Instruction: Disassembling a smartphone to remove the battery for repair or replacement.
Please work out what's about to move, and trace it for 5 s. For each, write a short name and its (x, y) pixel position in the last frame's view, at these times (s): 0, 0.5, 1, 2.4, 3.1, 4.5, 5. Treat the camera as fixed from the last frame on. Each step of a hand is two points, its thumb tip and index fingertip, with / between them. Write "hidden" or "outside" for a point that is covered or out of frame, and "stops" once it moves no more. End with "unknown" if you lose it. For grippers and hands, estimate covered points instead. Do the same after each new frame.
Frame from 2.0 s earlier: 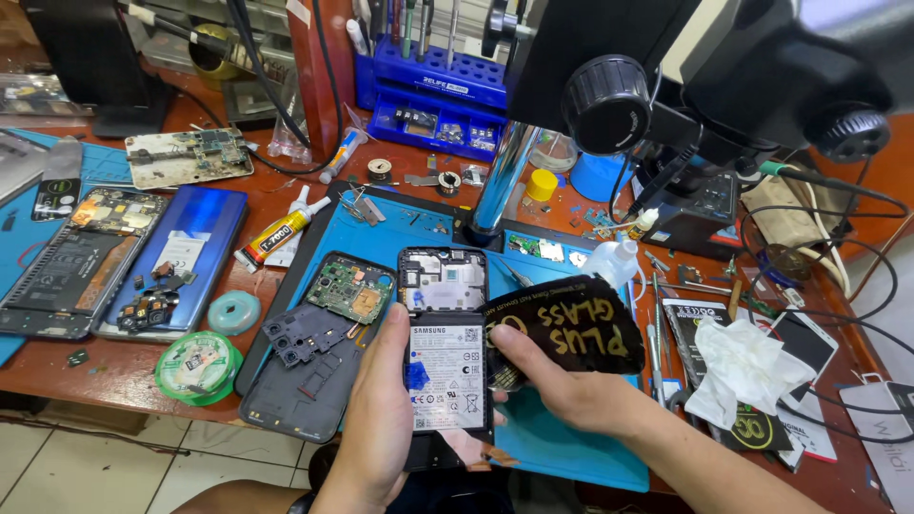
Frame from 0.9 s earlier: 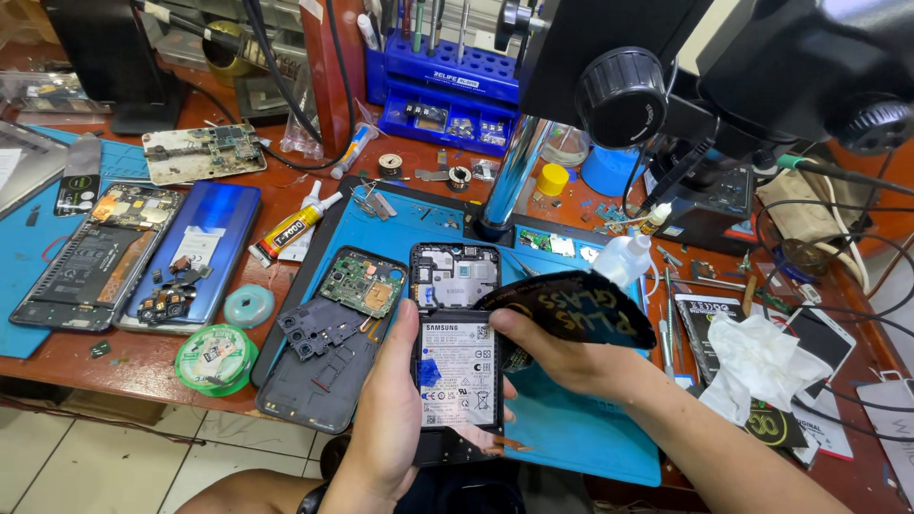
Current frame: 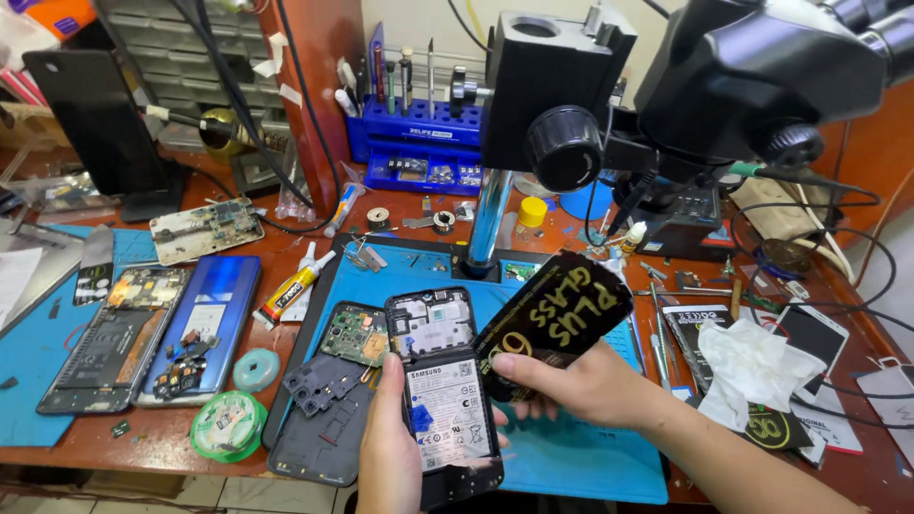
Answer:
opened Samsung phone with battery: (443, 394) (454, 394) (452, 392) (460, 395) (461, 399) (454, 393) (452, 390)
black Plus Glass plastic card: (551, 323) (540, 336) (525, 310) (527, 327) (521, 314) (540, 336) (542, 340)
left hand: (390, 358)/(483, 375) (407, 349)/(477, 354) (409, 351)/(485, 361) (417, 346)/(494, 370) (418, 350)/(496, 375) (411, 351)/(473, 358) (407, 349)/(476, 357)
right hand: (497, 364)/(510, 392) (489, 358)/(476, 364) (480, 352)/(504, 365) (496, 389)/(480, 340) (490, 379)/(500, 374) (506, 367)/(520, 387) (506, 371)/(523, 393)

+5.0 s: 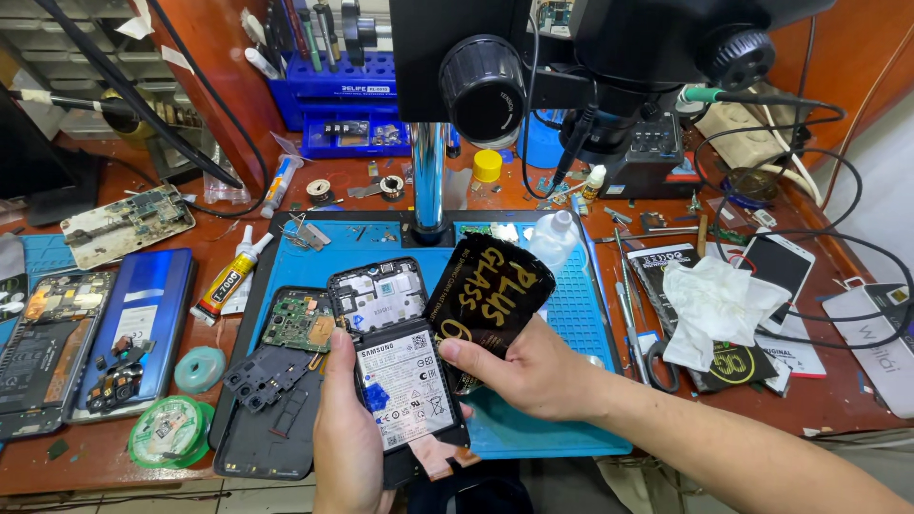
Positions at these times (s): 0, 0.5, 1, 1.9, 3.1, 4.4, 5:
opened Samsung phone with battery: (397, 368) (394, 370) (398, 377) (394, 373) (385, 368) (355, 353) (374, 340)
black Plus Glass plastic card: (483, 307) (483, 313) (485, 311) (461, 316) (461, 312) (418, 300) (418, 300)
left hand: (341, 333)/(423, 330) (343, 330)/(433, 335) (347, 332)/(424, 331) (343, 333)/(431, 326) (329, 336)/(418, 330) (314, 385)/(378, 329) (337, 362)/(389, 300)
right hand: (444, 345)/(467, 364) (443, 348)/(477, 366) (444, 362)/(463, 385) (443, 350)/(457, 387) (439, 357)/(457, 376) (444, 343)/(505, 366) (423, 352)/(387, 320)

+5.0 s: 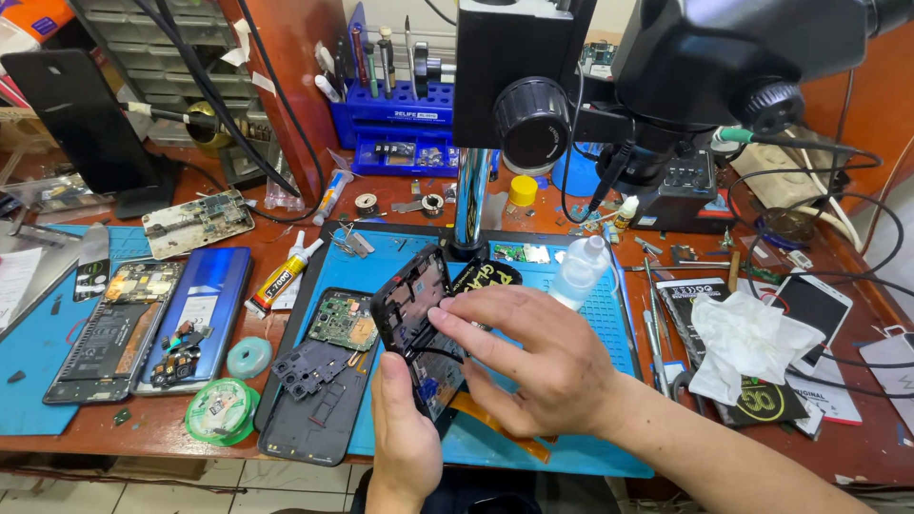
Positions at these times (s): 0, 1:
opened Samsung phone with battery: (421, 340) (470, 340)
left hand: (387, 357)/(434, 306) (431, 388)/(486, 327)
right hand: (466, 353)/(439, 321) (485, 376)/(476, 345)

